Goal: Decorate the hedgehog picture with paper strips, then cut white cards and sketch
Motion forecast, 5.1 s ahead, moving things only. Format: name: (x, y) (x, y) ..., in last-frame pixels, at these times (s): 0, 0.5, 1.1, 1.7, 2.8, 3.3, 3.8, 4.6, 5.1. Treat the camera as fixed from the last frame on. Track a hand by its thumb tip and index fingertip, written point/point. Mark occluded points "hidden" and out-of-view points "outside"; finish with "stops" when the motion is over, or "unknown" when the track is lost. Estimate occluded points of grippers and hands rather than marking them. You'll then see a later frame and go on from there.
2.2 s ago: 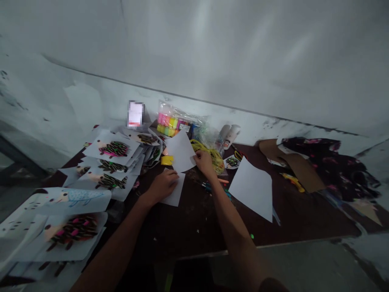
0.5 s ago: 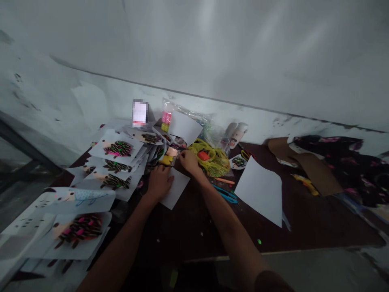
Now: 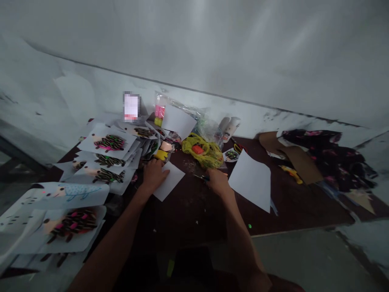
white sketch card: (169, 182) (169, 183) (173, 175) (167, 176) (167, 196) stops
orange pen: (221, 173) (221, 173) (221, 173) (221, 173) (221, 173) (221, 173) (219, 172) (216, 171) (214, 157)
left hand: (166, 169)/(163, 167) (167, 167)/(168, 167) (177, 163)/(174, 164) (170, 166)/(167, 168) unknown
right hand: (210, 181)/(206, 176) (216, 177)/(212, 173) (190, 159)/(193, 162) (199, 156)/(199, 159) (205, 167)/(204, 169) (184, 158)/(191, 166) unknown

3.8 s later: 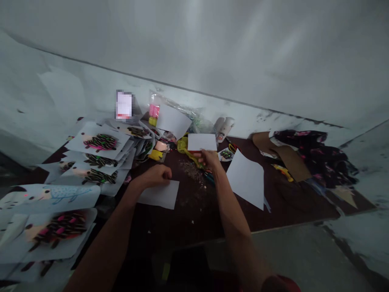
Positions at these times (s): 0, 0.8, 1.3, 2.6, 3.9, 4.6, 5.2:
white sketch card: (160, 194) (160, 194) (160, 194) (176, 188) (169, 183) stops
small blank white card: (179, 152) (183, 145) stops
orange pen: (214, 171) (211, 170) (210, 155) (184, 166) (177, 173) (176, 171) (170, 170)
left hand: (169, 180)/(170, 179) (166, 180)/(169, 180) (175, 171)/(178, 172) (171, 189)/(166, 172) (165, 190)/(160, 174) (161, 188)/(160, 174) (160, 190)/(160, 174)

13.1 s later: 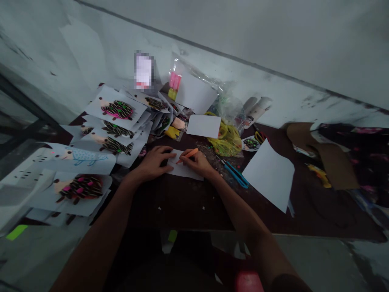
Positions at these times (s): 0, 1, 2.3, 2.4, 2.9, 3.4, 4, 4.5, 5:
orange pen: (190, 155) (191, 154) (194, 153) (194, 152) (194, 152) stops
left hand: (171, 167)/(177, 156) (171, 167)/(176, 156) (171, 167)/(177, 156) (171, 167)/(177, 156) (170, 167)/(176, 156) (171, 167)/(177, 155) (171, 167)/(177, 156) (178, 163)/(180, 151) (182, 168)/(186, 152)
right hand: (178, 156)/(179, 162) (180, 156)/(184, 162) (184, 154)/(186, 161) (184, 154)/(186, 161) (186, 153)/(188, 161) stops

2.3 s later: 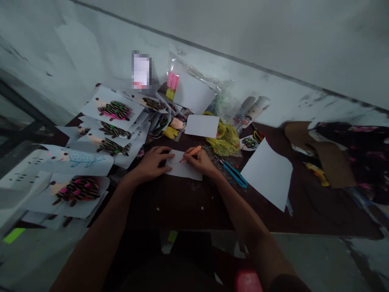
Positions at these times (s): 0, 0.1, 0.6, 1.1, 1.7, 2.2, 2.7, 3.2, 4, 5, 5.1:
left hand: (169, 167)/(175, 156) (169, 167)/(175, 156) (169, 167)/(175, 156) (170, 167)/(175, 155) (170, 167)/(175, 156) (176, 163)/(179, 151) (181, 168)/(185, 152) (181, 168)/(185, 147) (181, 168)/(187, 148) (181, 169)/(187, 151) (181, 169)/(187, 152)
right hand: (182, 154)/(185, 161) (182, 154)/(185, 161) (184, 153)/(186, 161) (184, 153)/(188, 161) (185, 152)/(187, 158) (186, 151)/(187, 159) (185, 152)/(186, 159) (186, 151)/(186, 158) (187, 151)/(187, 158) (190, 151)/(190, 155) (190, 151)/(190, 155)

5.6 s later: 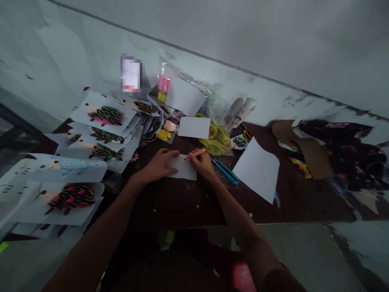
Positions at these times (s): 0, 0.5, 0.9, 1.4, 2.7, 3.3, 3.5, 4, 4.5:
orange pen: (196, 153) (200, 155) (203, 156) (203, 158) (204, 159) (202, 159) (192, 159) (178, 160) (176, 161)
left hand: (176, 169)/(180, 154) (175, 169)/(180, 153) (176, 170)/(179, 153) (176, 170)/(179, 154) (175, 170)/(180, 154) (172, 168)/(177, 150) (162, 163)/(174, 149) (162, 160)/(174, 149) (165, 159)/(174, 149)
right hand: (188, 153)/(189, 157) (193, 155)/(192, 160) (195, 156)/(194, 161) (196, 157)/(196, 163) (196, 161)/(197, 168) (194, 159)/(194, 165) (183, 159)/(182, 164) (169, 160)/(167, 166) (166, 160)/(166, 166)

